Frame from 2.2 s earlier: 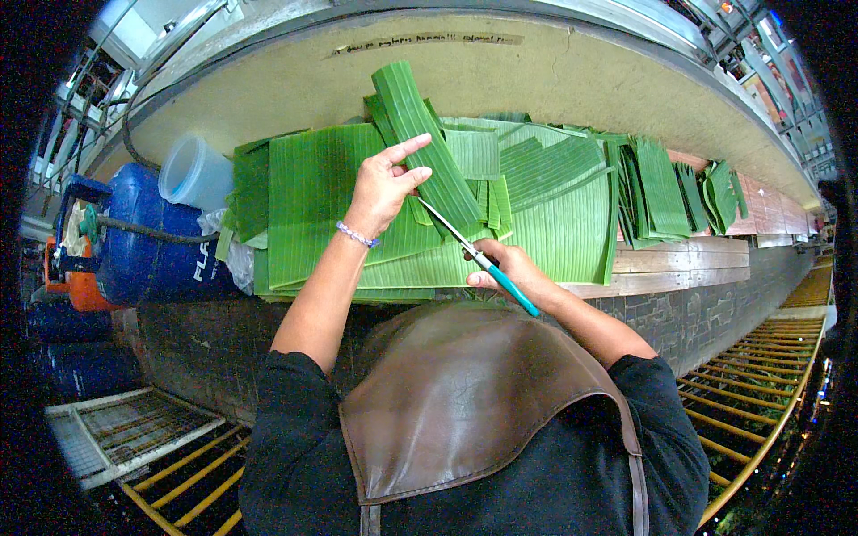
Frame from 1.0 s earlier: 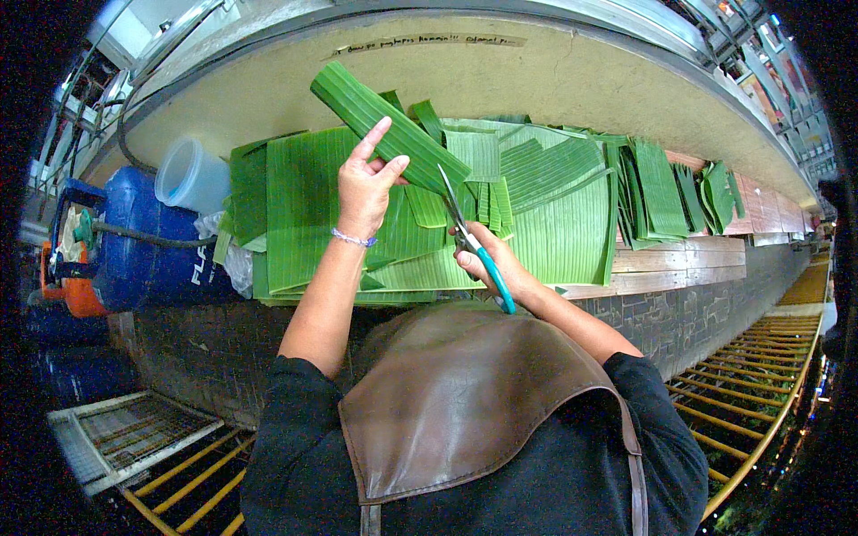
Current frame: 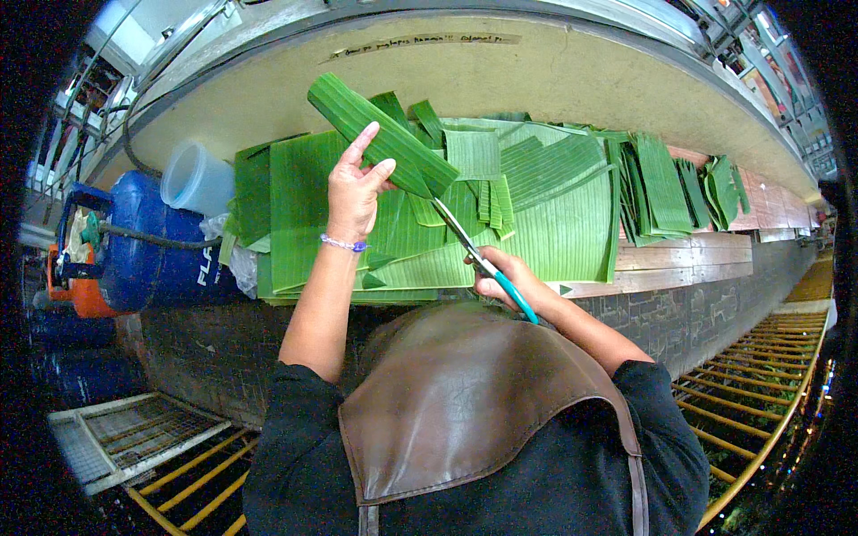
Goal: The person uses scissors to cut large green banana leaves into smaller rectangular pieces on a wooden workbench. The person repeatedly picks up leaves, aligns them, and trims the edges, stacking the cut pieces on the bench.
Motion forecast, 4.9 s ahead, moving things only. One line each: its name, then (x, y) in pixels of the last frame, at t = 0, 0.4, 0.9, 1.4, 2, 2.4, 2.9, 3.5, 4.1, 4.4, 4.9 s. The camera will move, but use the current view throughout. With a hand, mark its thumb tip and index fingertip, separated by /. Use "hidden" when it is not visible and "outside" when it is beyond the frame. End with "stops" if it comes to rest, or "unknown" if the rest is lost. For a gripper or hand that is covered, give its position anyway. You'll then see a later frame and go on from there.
teal-handled scissors: (480, 260) (491, 253) (484, 258) (466, 253) (457, 239) (456, 235) (471, 207) (467, 200) stops
small dark green leaf piece: (383, 137) (408, 155) (395, 164) (362, 155) (354, 163) (361, 157) (358, 152) (420, 168) (652, 214) (691, 185) (725, 190)
left hand: (397, 166)/(378, 127) (410, 182)/(400, 141) (409, 188)/(404, 145) (379, 173)/(365, 138) (384, 183)/(367, 146) (391, 181)/(374, 144) (382, 190)/(373, 153) (383, 232)/(405, 221) (536, 226)/(551, 228) (579, 224)/(596, 217) (513, 298)/(514, 278)
right hand: (472, 287)/(471, 260) (481, 285)/(479, 246) (472, 288)/(476, 261) (451, 274)/(456, 244) (438, 251)/(446, 229) (439, 246)/(446, 237) (455, 224)/(481, 200) (468, 173)/(476, 163) (599, 212)/(593, 224) (695, 206)/(692, 202) (696, 207)/(701, 219)

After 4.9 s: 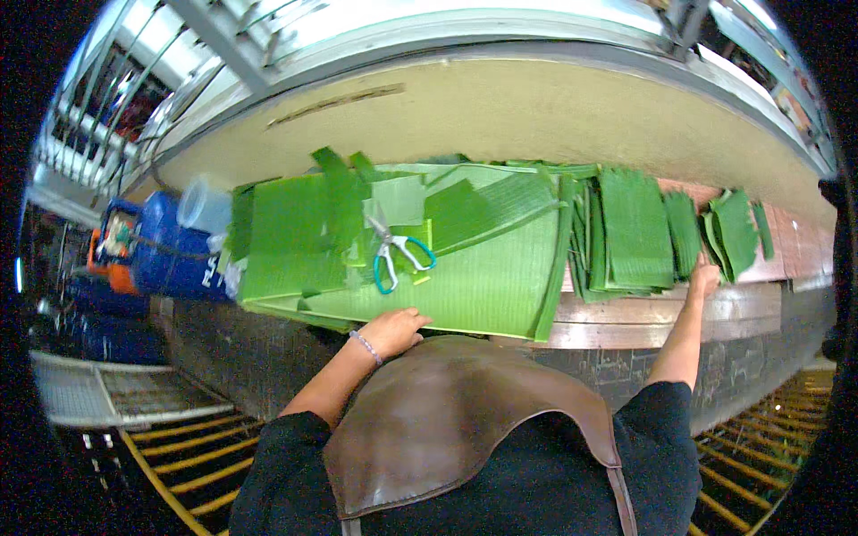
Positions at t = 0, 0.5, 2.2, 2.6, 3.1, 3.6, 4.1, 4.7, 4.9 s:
teal-handled scissors: (391, 245) (391, 245) (598, 283) (764, 158) (621, 341) (556, 322) (549, 334) (555, 386) (552, 384)
long pale banana leaf: (449, 281) (449, 281) (316, 305) (314, 177) (336, 232) (367, 248) (305, 336) (453, 244) (466, 239)
left hand: (417, 340)/(426, 321) (368, 326)/(378, 305) (174, 170)/(184, 162) (100, 145)/(105, 136) (173, 260)/(170, 252) (240, 266)/(239, 256) (227, 496)/(221, 504) (530, 316)/(530, 312) (555, 315)/(549, 314)
right hand: (699, 253)/(705, 268) (424, 281)/(428, 255) (612, 274)/(594, 264) (776, 132)/(756, 119) (643, 328)/(636, 310) (556, 304)/(559, 307) (544, 318)/(550, 320) (548, 379)/(547, 373) (554, 382)/(540, 375)

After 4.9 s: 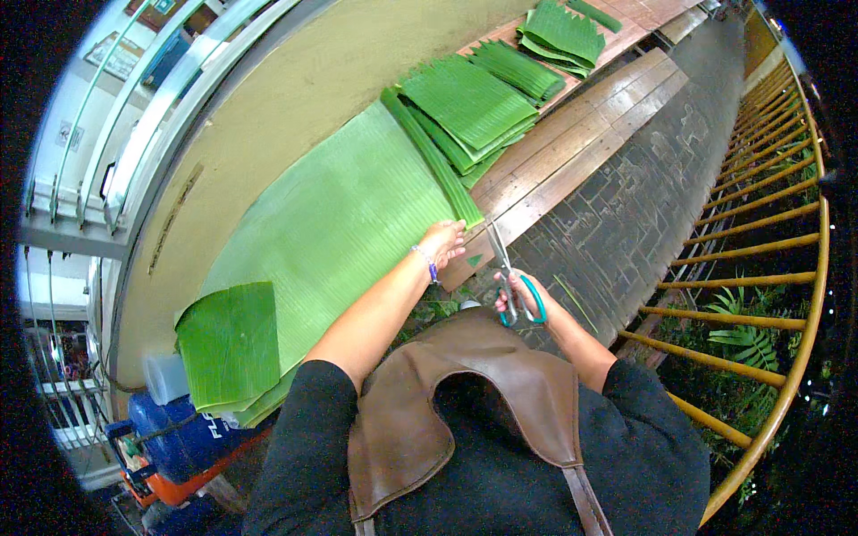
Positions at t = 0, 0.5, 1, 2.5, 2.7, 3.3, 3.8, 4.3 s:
teal-handled scissors: (508, 275) (497, 261) (492, 264) (468, 223) (465, 225) (465, 219) (450, 198) (529, 145)
long pale banana leaf: (335, 228) (337, 221) (334, 224) (288, 236) (330, 239) (329, 248) (292, 277) (278, 266)
narrow dark green leaf strip: (433, 157) (435, 158) (430, 159) (321, 150) (135, 271) (188, 375) (237, 429) (237, 429)
left hand: (463, 222)/(461, 225) (455, 213)/(454, 213) (449, 213)/(449, 212) (318, 187)/(318, 162) (128, 321)/(119, 290) (217, 413)/(211, 406) (298, 344)/(285, 317) (191, 365)/(191, 349)
right hand: (510, 272)/(497, 277) (514, 252)/(485, 264) (513, 249)/(478, 265) (456, 235)/(461, 223) (452, 231)/(458, 223) (453, 218)/(462, 217) (436, 201)/(447, 199) (516, 143)/(523, 145)

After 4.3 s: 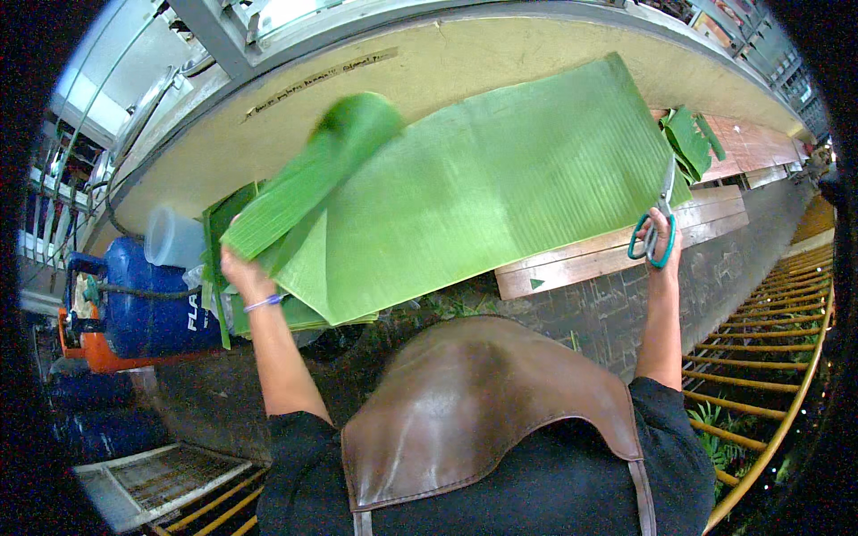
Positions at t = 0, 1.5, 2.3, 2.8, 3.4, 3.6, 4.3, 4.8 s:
teal-handled scissors: (661, 214) (424, 319) (385, 324) (386, 320) (383, 322) (381, 320) (398, 317) (401, 303)
long pale banana leaf: (463, 188) (376, 212) (331, 230) (329, 228) (360, 217) (369, 213) (427, 208) (427, 208)
squarish pale banana leaf sheet: hidden hidden hidden hidden hidden hidden (266, 246) (164, 202)
tapered pale leaf scrap: hidden hidden hidden hidden hidden hidden (198, 272) (224, 254)
left hand: (235, 236)/(245, 219) (344, 276)/(348, 281) (350, 277)/(351, 282) (353, 277)/(357, 283) (352, 279)/(351, 281) (350, 278)/(350, 282) (325, 269)/(325, 269) (179, 240)/(180, 236)
right hand: (655, 208)/(654, 212) (418, 329)/(419, 331) (374, 317)/(375, 327) (377, 317)/(378, 326) (371, 320)/(377, 328) (366, 320)/(376, 331) (384, 320)/(400, 328) (389, 307)/(400, 314)

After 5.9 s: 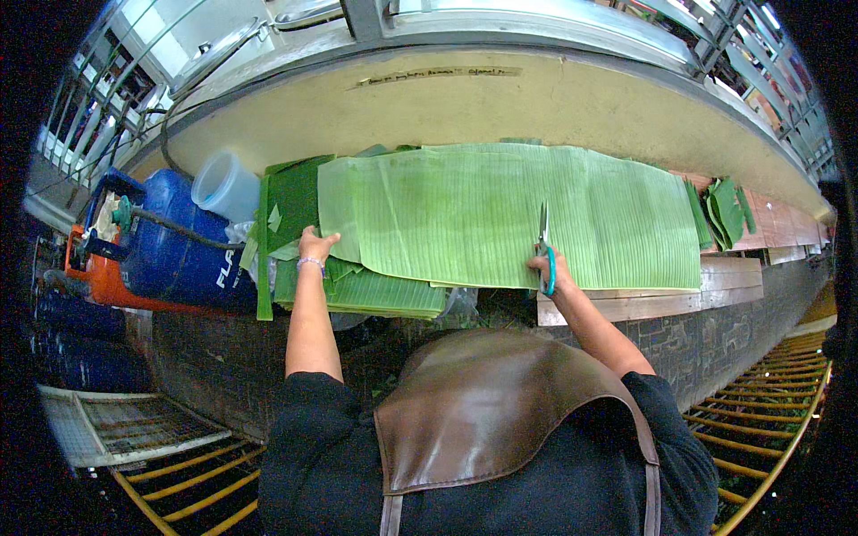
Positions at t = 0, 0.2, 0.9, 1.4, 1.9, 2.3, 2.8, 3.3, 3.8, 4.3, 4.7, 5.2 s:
teal-handled scissors: (544, 247) (550, 245) (569, 243) (532, 227) (411, 171) (467, 278) (447, 297) (446, 298) (442, 295) (437, 293) (434, 287) (433, 279)
squarish pale banana leaf sheet: (449, 217) (452, 217) (462, 230) (424, 242) (336, 263) (348, 255) (350, 254) (351, 255) (351, 257) (349, 263) (351, 267) (354, 270)
tapered pale leaf scrap: (338, 210) (331, 214) (271, 219) hidden hidden hidden hidden hidden hidden hidden hidden hidden
left hand: (333, 235)/(316, 227) (323, 235)/(316, 227) (326, 237)/(314, 229) (368, 277)/(362, 265) (356, 318)/(361, 308) (396, 287)/(411, 284) (406, 281)/(422, 281) (409, 280)/(421, 277) (414, 284)/(423, 282) (415, 290)/(424, 290) (415, 296)/(422, 296) (411, 307)/(414, 305)
right hand: (528, 262)/(533, 248) (535, 258)/(538, 244) (554, 257)/(558, 241) (534, 240)/(531, 213) (405, 188)/(414, 158) (454, 278)/(461, 287) (434, 293)/(442, 304) (432, 295)/(437, 302) (428, 286)/(432, 304) (424, 279)/(426, 303) (421, 274)/(423, 295) (419, 263)/(415, 282)

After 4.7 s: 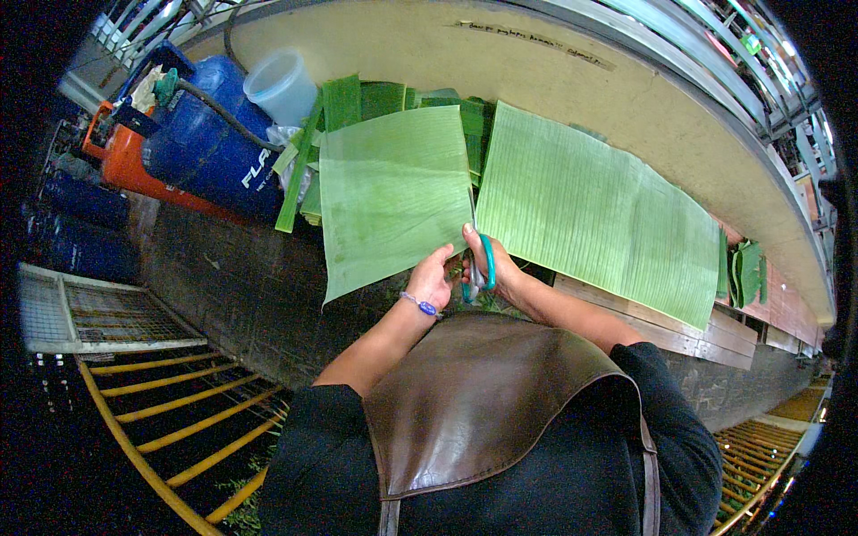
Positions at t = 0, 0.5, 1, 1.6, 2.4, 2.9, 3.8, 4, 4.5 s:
teal-handled scissors: (476, 240) (476, 232) (474, 224) (473, 214) (477, 201) (477, 195) (463, 150) (470, 146) hidden
squarish pale banana leaf sheet: (394, 197) (397, 201) (395, 209) (391, 220) (389, 227) (386, 231) (353, 236) (354, 227) (423, 178)
thin yellow-green leaf rib: hidden hidden hidden hidden (464, 269) (464, 269) (459, 128) (492, 163) hidden
left hand: (451, 245)/(456, 247) (444, 253)/(446, 253) (439, 266)/(442, 265) (429, 279)/(433, 274) (408, 296)/(411, 290) (398, 298)/(402, 293) (336, 308)/(337, 303) (332, 295)/(332, 287) (390, 261)/(392, 262)
right hand: (466, 222)/(458, 246) (468, 212)/(454, 231) (465, 208)/(451, 226) (466, 199)/(455, 214) (466, 186)/(462, 199) (468, 180)/(461, 194) (463, 151)/(473, 131) (415, 192)/(421, 174) (515, 157)/(514, 140)

